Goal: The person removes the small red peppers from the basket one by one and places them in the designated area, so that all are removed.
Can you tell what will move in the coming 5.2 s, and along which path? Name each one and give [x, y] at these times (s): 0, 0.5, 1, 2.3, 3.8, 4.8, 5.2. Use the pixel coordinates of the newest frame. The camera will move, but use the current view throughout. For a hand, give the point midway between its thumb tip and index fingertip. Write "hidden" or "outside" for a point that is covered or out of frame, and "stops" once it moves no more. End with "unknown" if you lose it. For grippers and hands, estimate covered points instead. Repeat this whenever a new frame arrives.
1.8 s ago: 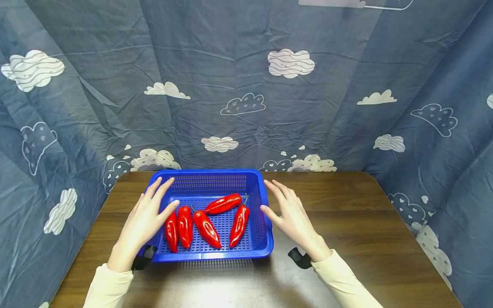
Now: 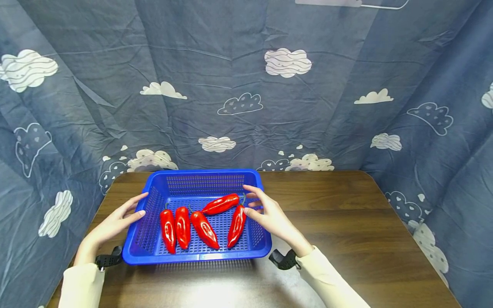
small red pepper: [236, 226] [236, 226] [236, 226] [236, 226] [227, 223] stops
right hand: [251, 197] [249, 196] [245, 195] [240, 200] [235, 208] stops

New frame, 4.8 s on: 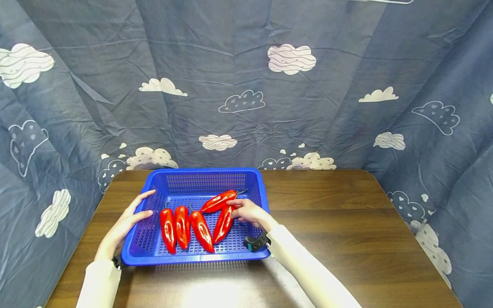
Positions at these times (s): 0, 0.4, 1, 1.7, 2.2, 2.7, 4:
small red pepper: [223, 224] [224, 224] [223, 219] [230, 215] [230, 214] [235, 213] [252, 205]
right hand: [236, 210] [235, 211] [234, 207] [235, 202] [236, 200] [240, 198] [258, 191]

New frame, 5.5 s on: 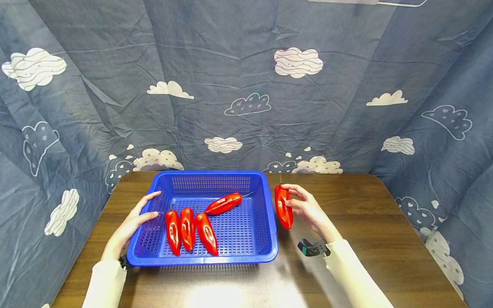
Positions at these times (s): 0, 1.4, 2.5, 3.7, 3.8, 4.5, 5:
small red pepper: [283, 206] [293, 212] [293, 213] stops
right hand: [290, 193] [300, 200] [298, 202] [301, 200] [302, 199] [301, 193] [289, 188]

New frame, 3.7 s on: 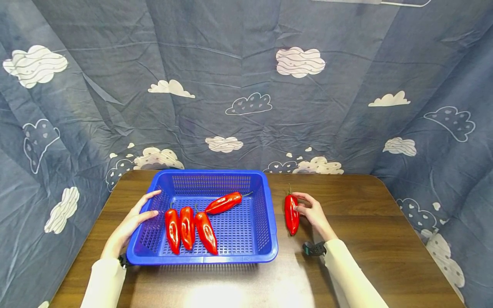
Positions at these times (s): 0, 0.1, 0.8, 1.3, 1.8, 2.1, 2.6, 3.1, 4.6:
right hand: [301, 200] [303, 200] [302, 193] [290, 188] [275, 188] [268, 188] [256, 189] [249, 189] [239, 197]

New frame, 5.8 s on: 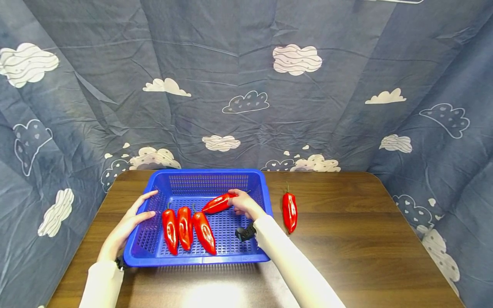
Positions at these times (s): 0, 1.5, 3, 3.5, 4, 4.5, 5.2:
small red pepper: [219, 204] [213, 200] [222, 199] [227, 201] [234, 199] [249, 197] [266, 196]
right hand: [235, 197] [231, 193] [236, 183] [239, 182] [246, 180] [258, 178] [274, 178]

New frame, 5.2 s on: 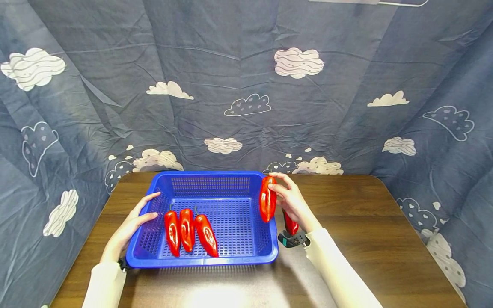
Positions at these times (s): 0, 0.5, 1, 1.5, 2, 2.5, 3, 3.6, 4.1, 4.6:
small red pepper: [267, 198] [277, 201] [288, 203] [296, 207] [303, 210] [307, 213] [309, 216] [307, 217] stops
right hand: [276, 181] [284, 183] [295, 185] [301, 190] [309, 193] [313, 197] stops

